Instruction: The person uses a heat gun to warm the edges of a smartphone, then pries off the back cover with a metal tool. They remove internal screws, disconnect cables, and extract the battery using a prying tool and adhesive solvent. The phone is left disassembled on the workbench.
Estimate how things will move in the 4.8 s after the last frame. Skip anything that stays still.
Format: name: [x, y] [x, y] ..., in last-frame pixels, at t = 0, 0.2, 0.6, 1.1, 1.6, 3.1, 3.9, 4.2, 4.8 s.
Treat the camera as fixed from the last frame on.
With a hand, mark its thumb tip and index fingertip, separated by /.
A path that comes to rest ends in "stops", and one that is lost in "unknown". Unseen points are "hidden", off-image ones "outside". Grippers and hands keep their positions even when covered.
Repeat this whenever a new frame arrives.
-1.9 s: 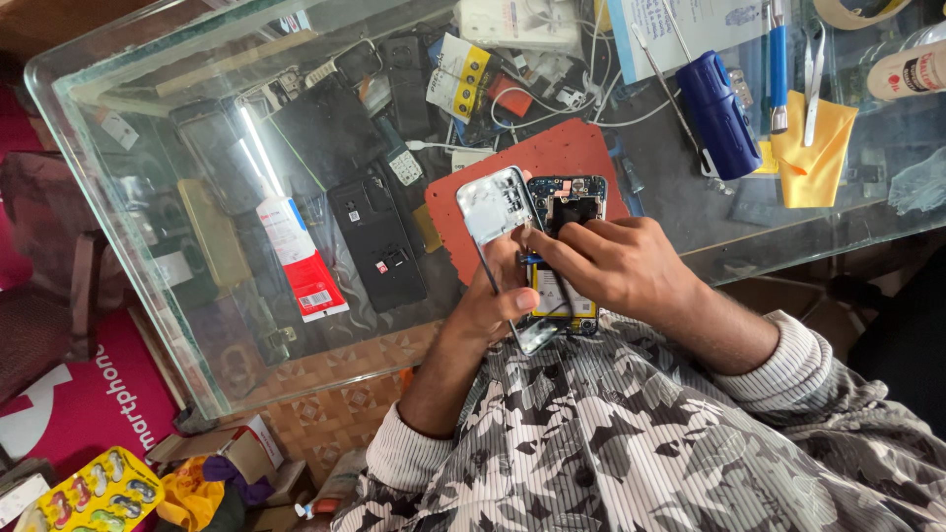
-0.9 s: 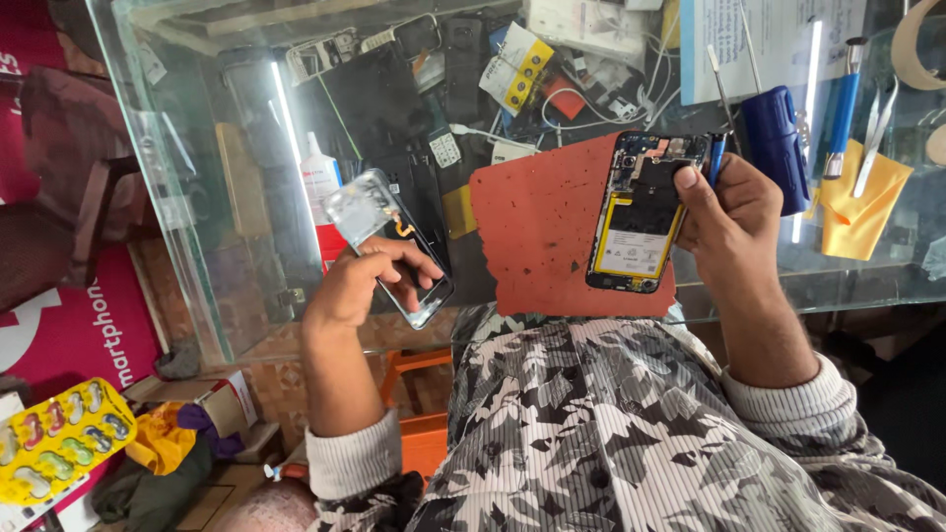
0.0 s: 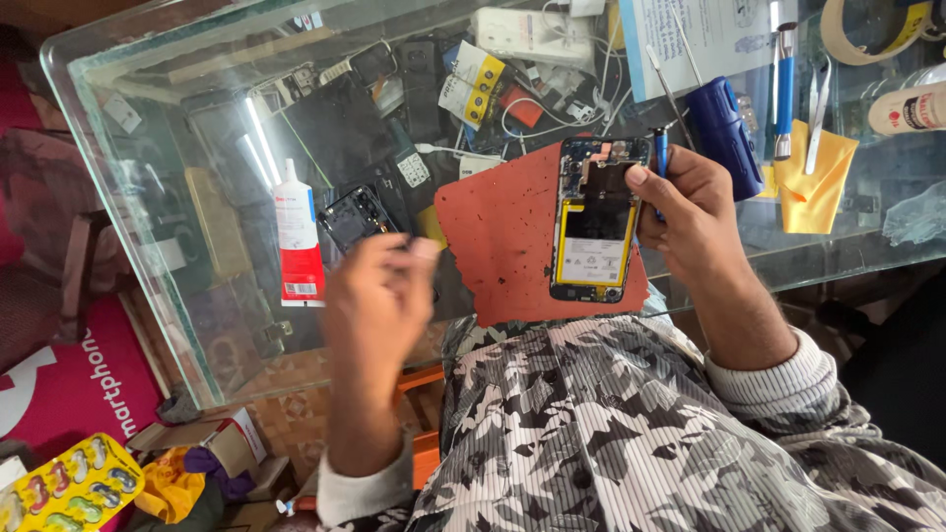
opened smartphone with yellow-edged battery: [597, 220] [574, 235] [540, 241] [549, 243] [550, 245] [572, 275] [556, 282] [554, 278] [544, 271]
small blue screwdriver: [661, 160] [633, 167] [675, 137] [680, 151] stops
dark blue cylindrical tool case: [724, 137] [724, 137] [718, 111] [743, 127] stops
left hand: [431, 248]/[401, 244] [579, 285]/[544, 202] [539, 248]/[536, 209] [479, 240]/[530, 200] [476, 243]/[536, 201] [545, 283]/[559, 235] [530, 242]/[555, 271] [531, 242]/[539, 283] [503, 223]/[534, 245]
right hand: [638, 169]/[624, 174] [613, 185]/[599, 189] [674, 155]/[680, 141] [583, 269]/[577, 222] [581, 269]/[576, 247] [616, 188]/[624, 180] [621, 223]/[625, 216] [587, 267]/[594, 255] [609, 270]/[609, 260]

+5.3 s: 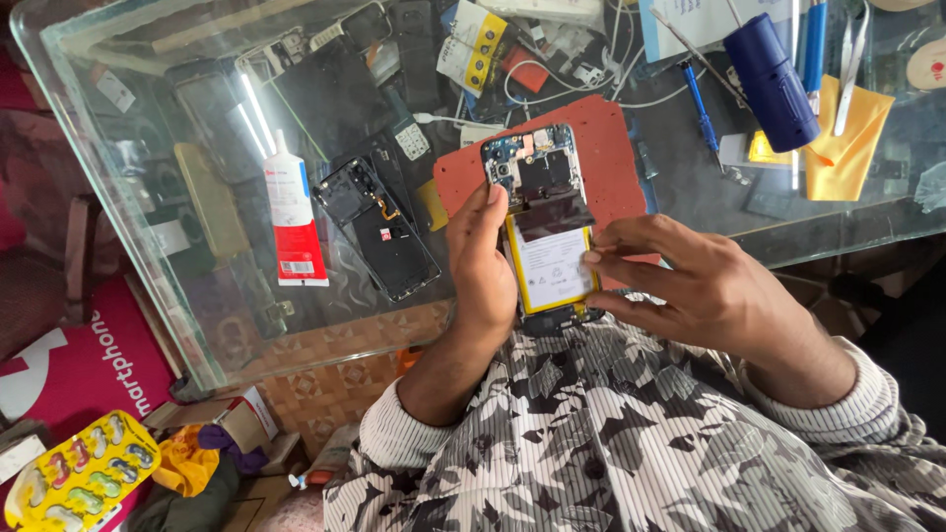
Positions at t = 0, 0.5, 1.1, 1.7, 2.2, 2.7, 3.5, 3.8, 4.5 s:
opened smartphone with yellow-edged battery: [542, 228] [532, 220] [525, 226] [532, 206] [531, 216] [536, 232] [524, 231] [523, 225] [518, 215]
long metal pry tool: [702, 59] [702, 59] [702, 59] [702, 59] [684, 41] [760, 13] [798, 331] [781, 344] [718, 365]
dark blue cylindrical tool case: [772, 83] [772, 83] [772, 83] [772, 83] [773, 40] [793, 14] [783, 74] stops
left hand: [496, 197]/[515, 175] [467, 180]/[553, 171] [464, 189]/[548, 172] [543, 209]/[487, 148] [532, 186]/[507, 153] [516, 189]/[527, 193] [487, 181]/[501, 171] [481, 173]/[493, 164] [472, 172]/[485, 164]
right hand: [601, 304]/[596, 268] [583, 295]/[585, 270] [590, 286]/[592, 270] [591, 263]/[587, 227] [723, 85]/[721, 85] [757, 48]/[760, 48] [687, 307]/[739, 299] [677, 305]/[734, 302] [628, 309]/[668, 310]

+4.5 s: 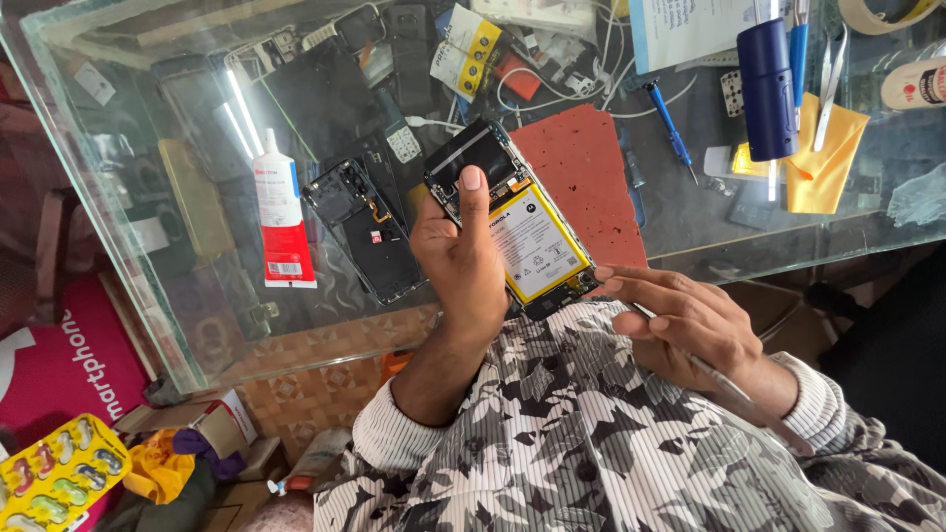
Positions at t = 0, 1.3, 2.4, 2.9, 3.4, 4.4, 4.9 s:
opened smartphone with yellow-edged battery: [511, 220] [512, 216] [528, 224] [520, 231] [516, 234] [500, 243] [493, 243]
long metal pry tool: [707, 369] [702, 361] [743, 366] [741, 167] [621, 225] [766, 346] [761, 366]
left hand: [467, 177]/[479, 168] [466, 166]/[480, 156] [484, 167]/[517, 166] [472, 178]/[504, 166] [471, 189]/[486, 172] [451, 209]/[468, 187] [446, 210]/[462, 194]
right hand: [617, 315]/[657, 315] [610, 313]/[653, 301] [633, 337]/[666, 310] [730, 225]/[715, 203] [617, 227]/[617, 226] [662, 309]/[666, 289] [652, 317]/[660, 298]

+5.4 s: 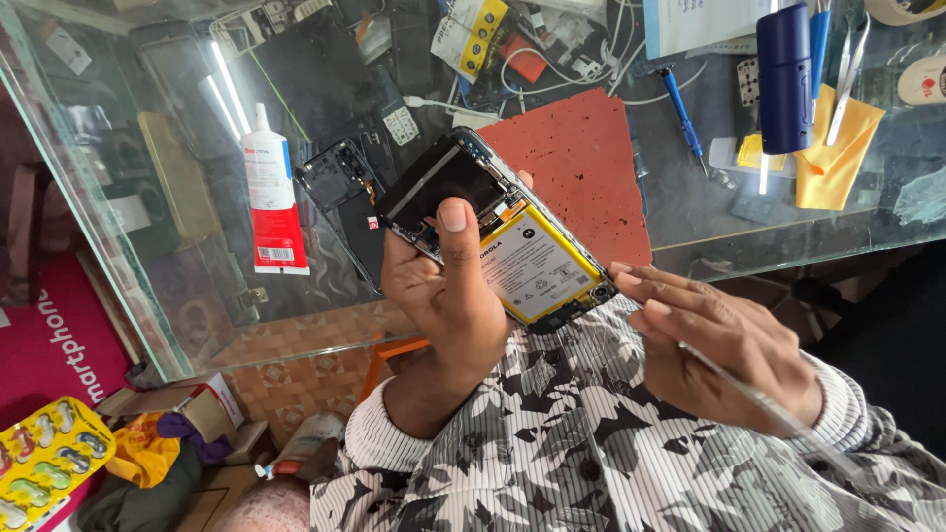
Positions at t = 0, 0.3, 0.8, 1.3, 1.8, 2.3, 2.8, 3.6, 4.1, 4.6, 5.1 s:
opened smartphone with yellow-edged battery: [500, 231] [498, 234] [507, 230] [521, 196] [626, 244] [553, 253] [554, 257] [554, 257] [556, 261] [562, 273] [557, 273]
long metal pry tool: [746, 392] [692, 410] [776, 283] [729, 274] [791, 219] [801, 257] [795, 312] [705, 314] [797, 235] [801, 227] [753, 382]
left hand: [455, 203]/[466, 178] [459, 216]/[476, 190] [465, 201]/[470, 163] [445, 182]/[458, 154] [505, 259]/[550, 178] [604, 266]/[533, 195] [606, 262]/[531, 202] [603, 261]/[519, 209] [604, 279]/[526, 216] [615, 296]/[543, 227] [612, 293]/[530, 227]
right hand: [643, 307]/[664, 290] [625, 299]/[637, 287] [658, 276]/[665, 263] [692, 208]/[662, 188] [691, 150]/[672, 133] [714, 217]/[708, 208] [685, 252]/[713, 240] [628, 251]/[647, 246] [697, 217]/[706, 238] [716, 224]/[720, 243] [668, 282]/[713, 252]

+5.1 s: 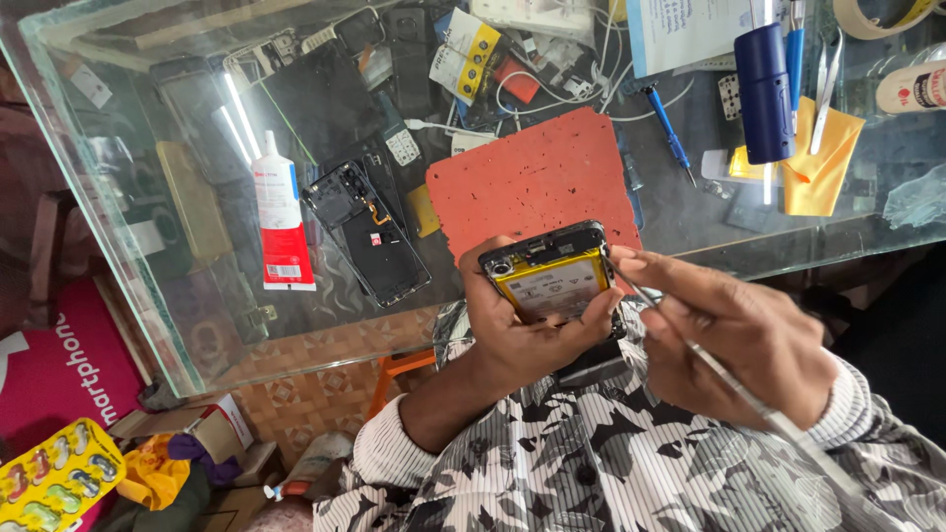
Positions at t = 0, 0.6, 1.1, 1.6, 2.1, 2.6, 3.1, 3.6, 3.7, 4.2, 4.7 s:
opened smartphone with yellow-edged battery: [553, 287] [542, 276] [542, 271] [543, 268] [543, 276] [545, 285] [544, 285] [542, 291] [544, 294] [532, 218] [495, 200]
long metal pry tool: [739, 387] [738, 376] [750, 367] [706, 384] [765, 281] [768, 271] [773, 284] [770, 316] [773, 302] [701, 299] [613, 282]
left hand: [607, 304]/[526, 243] [590, 281]/[507, 225] [590, 275]/[513, 225] [592, 279]/[512, 234] [592, 290]/[516, 242] [594, 302]/[518, 244] [596, 305]/[514, 239] [598, 316]/[520, 253] [597, 319]/[520, 257] [546, 258]/[510, 197] [508, 193]/[460, 171]
right hand: [657, 293]/[696, 264] [640, 299]/[659, 289] [638, 280]/[683, 283] [619, 272]/[649, 289] [654, 246]/[686, 268] [670, 256]/[689, 279] [665, 267]/[689, 251] [658, 281]/[676, 277] [666, 284]/[690, 292] [611, 227]/[631, 232] [559, 215]/[581, 230]

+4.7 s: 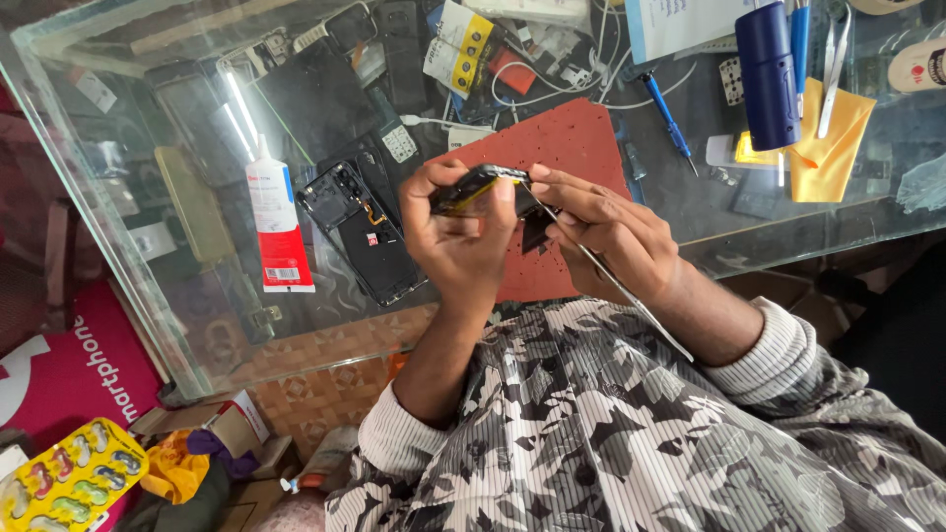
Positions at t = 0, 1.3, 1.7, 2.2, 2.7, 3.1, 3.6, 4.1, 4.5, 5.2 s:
opened smartphone with yellow-edged battery: [491, 195] [492, 202] [488, 199] [483, 192] [489, 185] [484, 184] [503, 188] [481, 172] [487, 216] [450, 270]
long metal pry tool: [612, 276] [651, 227] [613, 292] [619, 270] [631, 186] [621, 258] [679, 159] [642, 278] [593, 165] [594, 133]
left hand: [504, 188]/[454, 166] [513, 191]/[457, 176] [502, 183]/[449, 172] [495, 176]/[444, 167] [494, 164]/[446, 156] [496, 167]/[447, 156] [505, 171]/[452, 154] [471, 141]/[421, 130] [452, 168]/[419, 152] [400, 231]/[380, 212]
right hand: [556, 208]/[578, 224] [566, 202]/[589, 205] [553, 215]/[581, 229] [552, 211]/[581, 219] [562, 179]/[577, 180] [548, 193]/[563, 200] [575, 181]/[586, 181] [570, 196]/[603, 208] [588, 191]/[610, 190] [589, 162]/[618, 158]

